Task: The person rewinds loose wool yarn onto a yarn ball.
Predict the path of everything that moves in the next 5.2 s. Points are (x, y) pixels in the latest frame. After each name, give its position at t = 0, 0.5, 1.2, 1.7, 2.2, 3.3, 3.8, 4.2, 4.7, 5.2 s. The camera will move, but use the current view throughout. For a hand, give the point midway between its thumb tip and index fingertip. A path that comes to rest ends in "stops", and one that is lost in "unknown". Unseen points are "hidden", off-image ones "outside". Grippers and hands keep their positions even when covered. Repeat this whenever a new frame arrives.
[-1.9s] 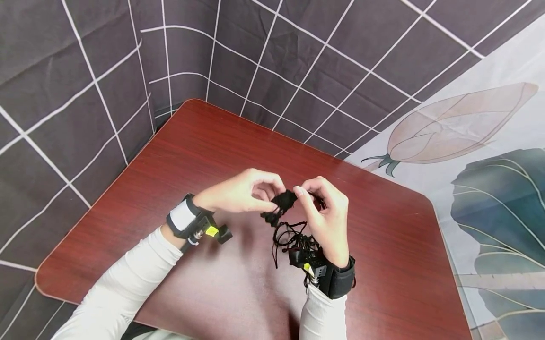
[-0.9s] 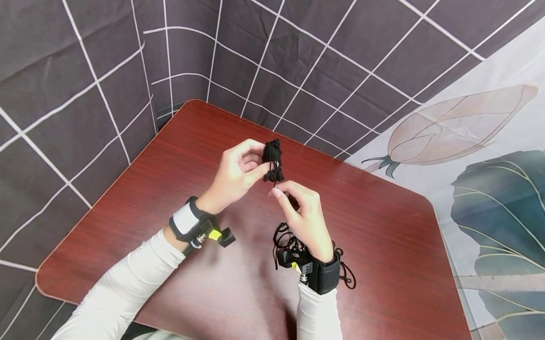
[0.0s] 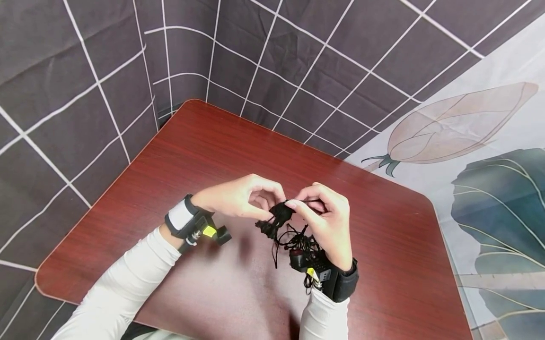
black yarn ball: (276, 218) (280, 189) (278, 179) (282, 208) (282, 195) (284, 212) (284, 193) (272, 160) (282, 200) (283, 202)
left hand: (283, 215) (283, 186) (281, 179) (286, 206) (285, 190) (288, 209) (287, 189) (273, 158) (287, 196) (287, 198)
right hand: (297, 203) (295, 188) (285, 194) (305, 189) (297, 184) (305, 196) (296, 184) (270, 194) (300, 191) (303, 183)

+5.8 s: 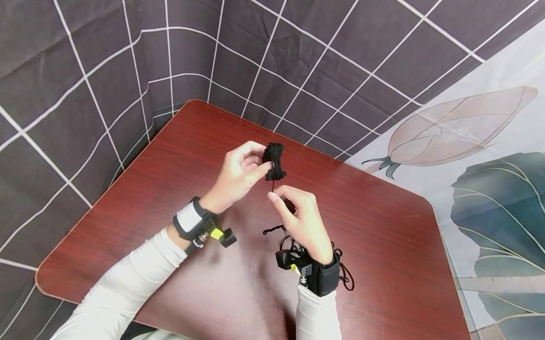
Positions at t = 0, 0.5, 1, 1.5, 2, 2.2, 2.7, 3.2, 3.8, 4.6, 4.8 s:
black yarn ball: (274, 161) (285, 200) (284, 205) (276, 164) (280, 180) (284, 197) (283, 205) (275, 161) (284, 190) (280, 181) (274, 163)
left hand: (275, 160) (289, 197) (288, 201) (276, 161) (282, 178) (287, 195) (287, 199) (275, 159) (287, 187) (283, 178) (276, 160)
right hand: (272, 199) (305, 193) (302, 186) (277, 187) (290, 192) (304, 189) (304, 183) (277, 189) (303, 188) (295, 185) (281, 187)

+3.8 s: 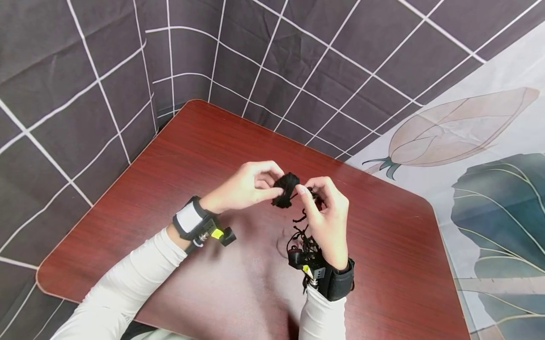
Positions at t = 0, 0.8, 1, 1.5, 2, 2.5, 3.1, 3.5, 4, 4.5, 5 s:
black yarn ball: (285, 190) (281, 181) (275, 163) (281, 175) (285, 209) (280, 169) (278, 172) (285, 211) (285, 196) (275, 160) (287, 190)
left hand: (288, 187) (284, 178) (277, 160) (283, 173) (289, 204) (281, 166) (279, 170) (289, 207) (287, 191) (275, 158) (288, 187)
right hand: (304, 188) (296, 185) (282, 187) (289, 194) (308, 189) (286, 186) (284, 199) (304, 192) (303, 185) (276, 192) (301, 191)

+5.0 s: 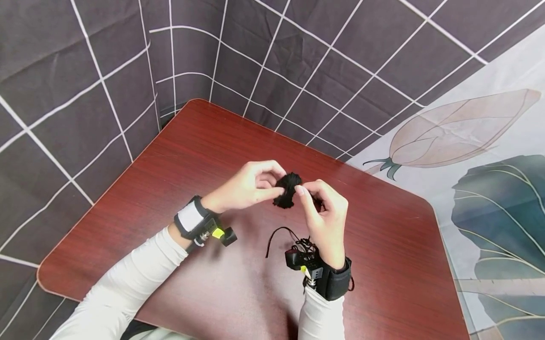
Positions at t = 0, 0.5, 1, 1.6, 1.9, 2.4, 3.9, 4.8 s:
black yarn ball: (288, 190) (285, 209) (279, 167) (284, 180) (286, 205) (287, 198) (288, 209) (276, 163)
left hand: (289, 187) (289, 204) (281, 164) (285, 177) (291, 200) (289, 192) (291, 203) (276, 160)
right hand: (302, 190) (306, 189) (285, 188) (296, 193) (303, 195) (304, 185) (309, 185) (284, 192)

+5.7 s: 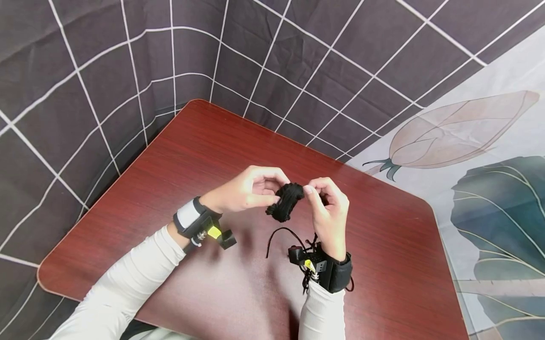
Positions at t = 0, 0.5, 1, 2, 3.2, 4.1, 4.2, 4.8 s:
black yarn ball: (285, 201) (276, 159) (287, 204) (273, 156) (283, 177) (286, 207) (284, 208) (277, 162)
loose black yarn: (310, 253) (304, 255) (310, 252) (303, 254) (304, 254) (302, 249) (302, 249) (294, 247)
left hand: (288, 196) (276, 158) (291, 198) (273, 155) (284, 173) (289, 203) (287, 204) (278, 159)
right hand: (309, 188) (280, 194) (305, 193) (279, 198) (290, 189) (304, 189) (305, 188) (284, 192)

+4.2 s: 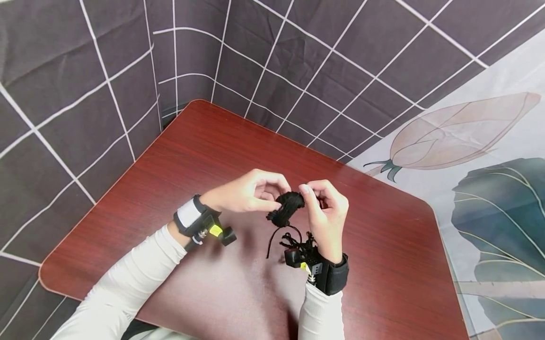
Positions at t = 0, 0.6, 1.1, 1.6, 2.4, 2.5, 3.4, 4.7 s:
black yarn ball: (285, 209) (279, 163) (283, 182) (286, 205) (281, 170) (283, 177) (282, 173) (284, 194)
left hand: (289, 204) (280, 160) (284, 179) (289, 199) (281, 167) (284, 174) (284, 170) (285, 190)
right hand: (306, 189) (286, 192) (291, 195) (308, 185) (297, 190) (303, 189) (295, 189) (287, 201)

